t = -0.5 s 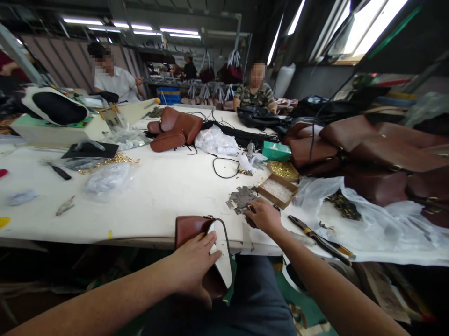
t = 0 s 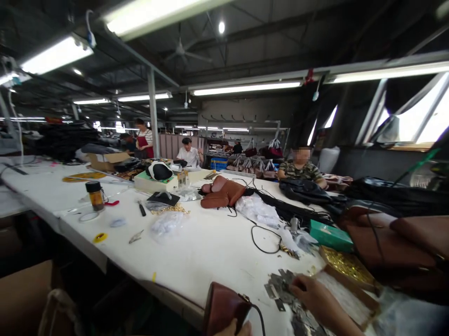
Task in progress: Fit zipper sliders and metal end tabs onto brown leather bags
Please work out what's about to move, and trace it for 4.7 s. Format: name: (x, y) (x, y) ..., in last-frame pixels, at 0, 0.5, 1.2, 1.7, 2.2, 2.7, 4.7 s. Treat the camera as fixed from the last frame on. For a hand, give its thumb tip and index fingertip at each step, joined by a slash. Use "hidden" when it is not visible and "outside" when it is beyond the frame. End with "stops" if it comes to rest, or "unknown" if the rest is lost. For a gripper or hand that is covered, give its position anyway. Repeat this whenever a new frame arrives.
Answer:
brown leather bag with pale lining: (228, 313) (229, 326) outside outside outside outside (230, 322)
small metal backing plate: hidden (239, 206) outside outside outside outside hidden
right hand: (286, 281)/(291, 289) (240, 204)/(241, 210) outside outside outside outside/(332, 332) (263, 312)/(264, 329)

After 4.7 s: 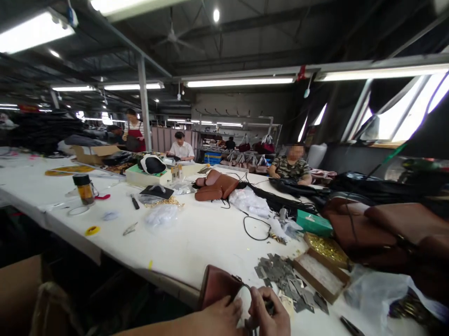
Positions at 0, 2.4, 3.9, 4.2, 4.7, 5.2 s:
brown leather bag with pale lining: (223, 297) (245, 326) outside outside outside hidden
small metal backing plate: hidden (249, 319) (240, 317) (239, 319) hidden hidden
grey wrapped hand tool: (268, 306) (263, 299) (262, 291) (260, 292) (246, 301) (264, 305)
left hand: outside/(245, 326) outside/(233, 312) outside/(238, 332) outside/(238, 331) outside/(239, 328) unknown
right hand: (252, 284)/(253, 298) (264, 318)/(257, 306) (254, 270)/(258, 291) (255, 272)/(258, 292) (242, 279)/(247, 301) (258, 282)/(261, 304)

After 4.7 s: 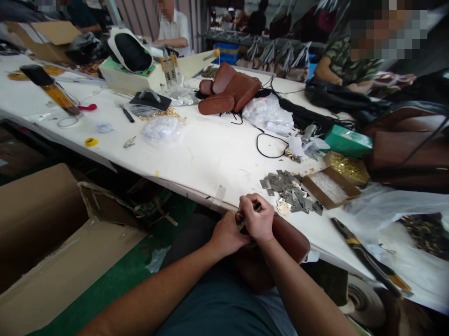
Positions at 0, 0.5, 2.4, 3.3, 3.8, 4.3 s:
brown leather bag with pale lining: (270, 254) hidden (241, 240) (220, 249) stops
small metal backing plate: hidden hidden (242, 232) (233, 228) stops
grey wrapped hand tool: (251, 211) (253, 210) (290, 238) (323, 223) stops
right hand: (252, 194)/(254, 211) (273, 198)/(270, 216) (303, 236)/(300, 234) (241, 234)/(245, 241) (239, 233)/(239, 242) (238, 240)/(241, 249)

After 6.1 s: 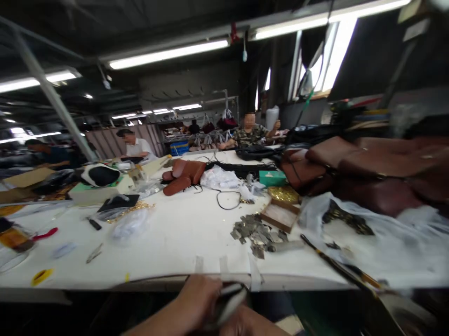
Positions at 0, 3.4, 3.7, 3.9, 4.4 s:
brown leather bag with pale lining: (223, 306) (384, 137) stops
brown leather bag with front zipper: (177, 187) hidden (177, 204) (175, 222) (190, 232)

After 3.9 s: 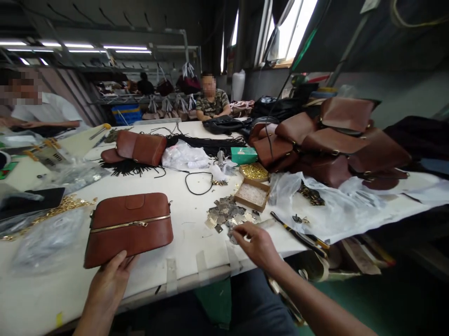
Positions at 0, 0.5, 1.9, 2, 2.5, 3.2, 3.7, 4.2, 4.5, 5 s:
brown leather bag with front zipper: (130, 229) (156, 238) (192, 250) (192, 250) (192, 250) (192, 250) (192, 250) (192, 250) (192, 250) (182, 252)
gold metal clasp: hidden hidden (215, 177) (211, 179) (185, 230) (188, 230) (183, 230) (180, 239) (189, 217) (181, 236)
left hand: (129, 248)/(124, 240) (146, 265)/(146, 259) unknown
right hand: (235, 232)/(232, 233) (242, 217)/(240, 216) (221, 175)/(219, 176) (216, 176)/(213, 177) (198, 222)/(191, 217) (198, 222)/(193, 217) (198, 229)/(192, 212) (183, 245)/(188, 243) (189, 221)/(194, 225) (182, 238)/(187, 242)

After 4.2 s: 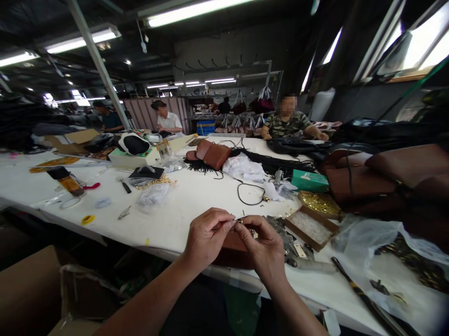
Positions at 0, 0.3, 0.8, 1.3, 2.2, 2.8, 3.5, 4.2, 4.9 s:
brown leather bag with front zipper: (234, 250) (234, 250) (222, 246) (220, 247) (221, 260) (224, 262) (226, 271) (227, 270) (224, 296)
gold metal clasp: (237, 222) (242, 215) (230, 228) (235, 233) (235, 247) (239, 252) (245, 257) (241, 257) (228, 273)
left hand: (232, 223)/(237, 223) (219, 212)/(223, 206) (224, 226)/(220, 219) (224, 229)/(218, 220) (222, 248)/(229, 239) (225, 254)/(238, 251) (231, 260)/(238, 260) (234, 264)/(237, 269) (223, 278)/(230, 265)
right hand: (238, 227)/(241, 229) (242, 217)/(243, 223) (231, 229)/(233, 236) (238, 237)/(237, 240) (235, 249)/(236, 253) (240, 255)/(241, 263) (242, 258)/(246, 259) (238, 257)/(244, 266) (233, 260)/(238, 265)

